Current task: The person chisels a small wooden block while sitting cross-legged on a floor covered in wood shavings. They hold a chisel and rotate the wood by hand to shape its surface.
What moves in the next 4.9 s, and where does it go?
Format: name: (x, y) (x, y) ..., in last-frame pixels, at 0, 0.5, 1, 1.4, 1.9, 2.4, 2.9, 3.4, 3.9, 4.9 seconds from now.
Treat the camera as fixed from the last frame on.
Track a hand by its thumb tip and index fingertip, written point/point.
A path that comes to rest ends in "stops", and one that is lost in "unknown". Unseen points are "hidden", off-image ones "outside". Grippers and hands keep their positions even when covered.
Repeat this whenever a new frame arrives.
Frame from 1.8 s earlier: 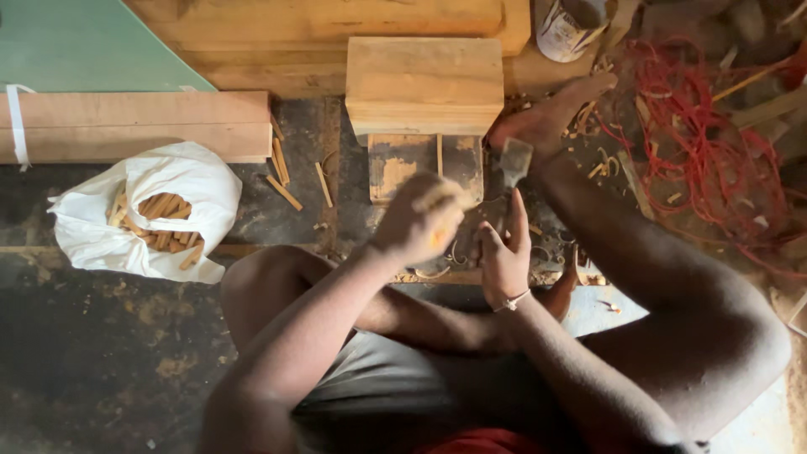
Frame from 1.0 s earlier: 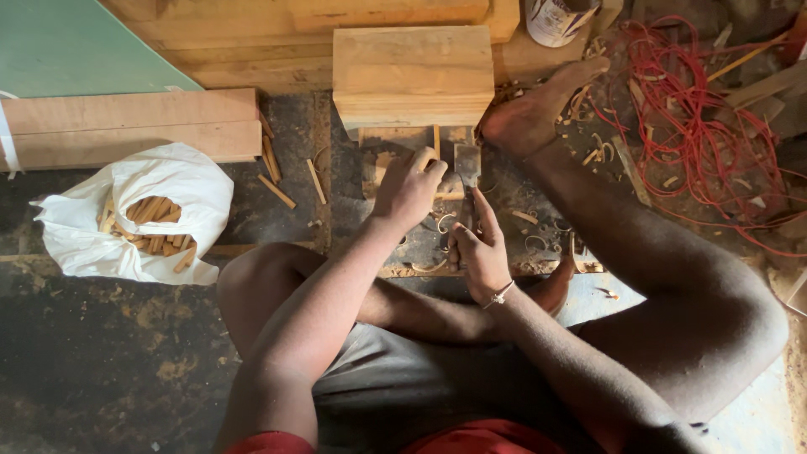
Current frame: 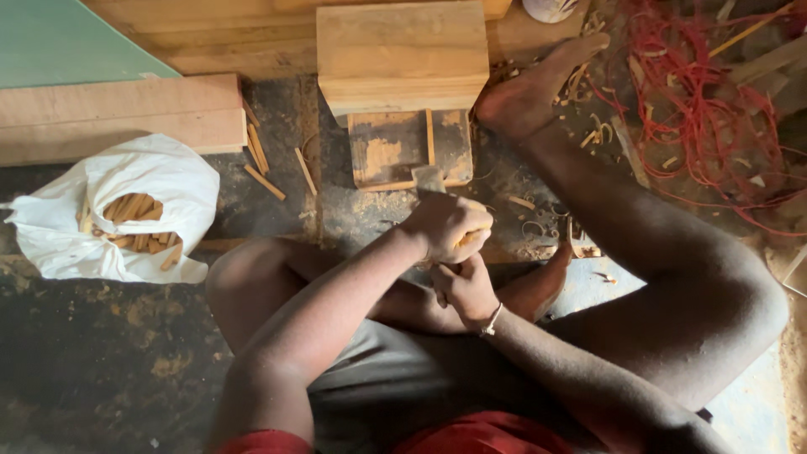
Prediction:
wide metal chisel: (434, 204) (435, 193) (445, 148) (502, 135) (476, 165) (465, 178) (463, 176) (459, 182) (449, 207) (434, 208)
bunch of small wooden sticks: (468, 237) (476, 217) (475, 151) (420, 173) (420, 166) (417, 165) (416, 172) (422, 176) (466, 227) (467, 229)
small wooden stick: (430, 136) (430, 136) (477, 122) (520, 109) (495, 173) stops
left hand: (485, 236)/(472, 237) (490, 213)/(475, 214) (489, 152)/(484, 151) (442, 142)/(436, 147) (434, 156)/(413, 147) (429, 146)/(417, 142) (426, 165)/(418, 164) (433, 163)/(424, 158) (484, 217)/(474, 213) (483, 226)/(466, 228)
right hand: (433, 267)/(436, 265) (433, 248)/(436, 246) (431, 197)/(433, 199) (470, 189)/(506, 141) (458, 206)/(482, 166) (451, 217)/(470, 177) (448, 222)/(468, 181) (444, 224)/(463, 181) (440, 254)/(446, 233) (430, 265)/(433, 258)

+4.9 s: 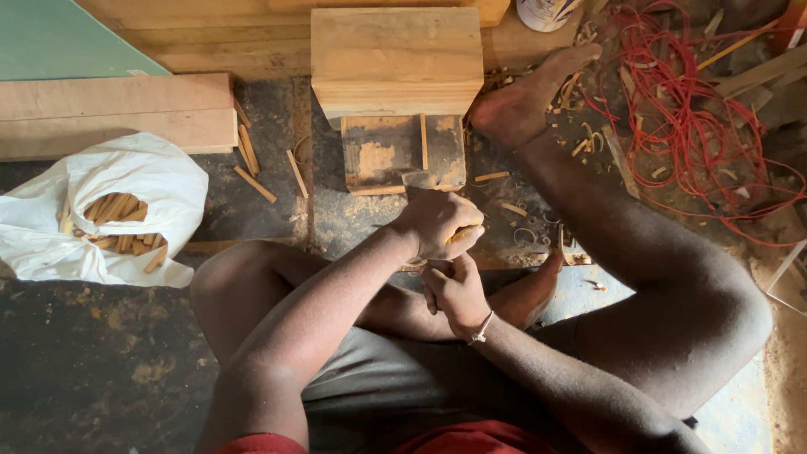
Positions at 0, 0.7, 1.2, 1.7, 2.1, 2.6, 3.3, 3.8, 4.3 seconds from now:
wide metal chisel: (429, 212) (427, 204) (429, 204) (426, 200) (429, 160) (461, 187) (461, 206) (459, 202) (441, 206)
bunch of small wooden sticks: (462, 233) (460, 229) (462, 228) (464, 224) (463, 161) (486, 236) (414, 181) (414, 181) (465, 241)
left hand: (478, 231)/(461, 232) (479, 230)/(466, 231) (478, 226)/(462, 228) (480, 223)/(464, 222) (480, 165)/(463, 164) (504, 235)/(490, 231) (418, 175)/(417, 166) (423, 173)/(421, 164) (487, 241)/(466, 238)
right hand: (424, 269)/(427, 262) (426, 267)/(429, 261) (426, 264)/(429, 255) (426, 260)/(429, 255) (419, 201)/(423, 201) (444, 255)/(447, 251) (443, 253)/(467, 208) (442, 252)/(465, 208) (435, 264)/(437, 261)

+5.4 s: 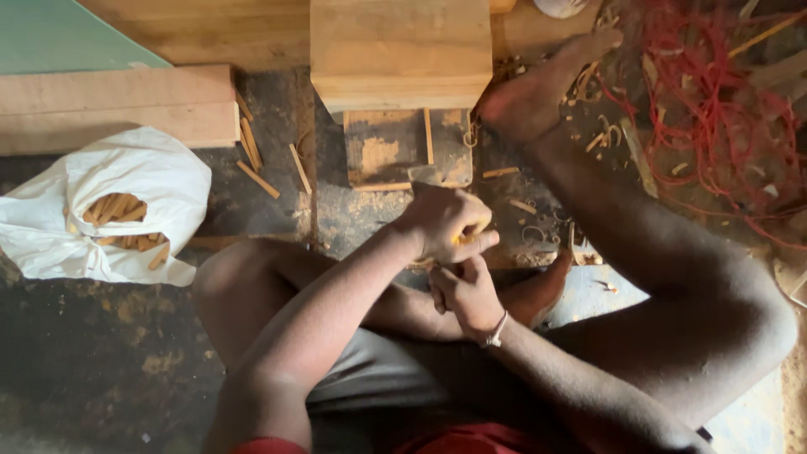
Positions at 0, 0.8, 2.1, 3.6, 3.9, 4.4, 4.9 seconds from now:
wide metal chisel: (435, 206) (430, 164) (432, 149) (489, 158) (462, 171) (455, 193) (433, 182)
bunch of small wooden sticks: (464, 236) (465, 165) (477, 159) (407, 169) (426, 165) (447, 187) (468, 207)
small wooden stick: (427, 136) (427, 136) hidden (416, 135) (423, 122) (424, 114) (424, 114)
left hand: (492, 238)/(465, 233) (481, 171)/(468, 174) (489, 163)/(483, 159) (414, 154)/(406, 152) (433, 151)/(418, 148) (473, 173)/(463, 159) (492, 207)/(490, 203)
right hand: (430, 267)/(433, 264) (425, 217)/(428, 215) (421, 211)/(426, 206) (465, 211)/(484, 167) (449, 217)/(463, 175) (449, 243)/(468, 194) (430, 248)/(432, 242)

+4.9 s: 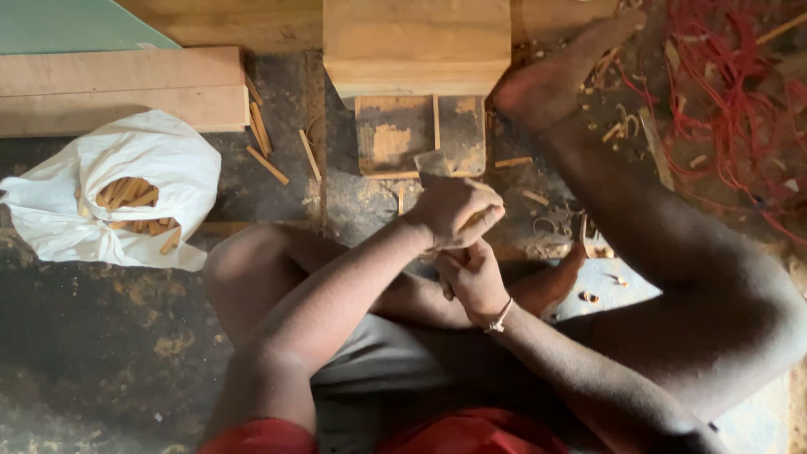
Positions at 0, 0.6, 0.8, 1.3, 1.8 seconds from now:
wide metal chisel: (443, 192) (450, 135) (454, 142) (526, 202) (547, 242)
bunch of small wooden sticks: (477, 217) (479, 130) (476, 139) (443, 191) (441, 192)
small wooden stick: (436, 122) (444, 138) (446, 144) (453, 158) (477, 177)
left hand: (500, 217)/(498, 214) (504, 121)/(492, 133) (497, 125)/(491, 133) (448, 176)/(450, 160) (436, 190)/(443, 148)
right hand: (438, 257)/(440, 250) (437, 183)/(441, 178) (438, 185)/(441, 175) (497, 243)/(535, 199) (515, 286)/(553, 235)

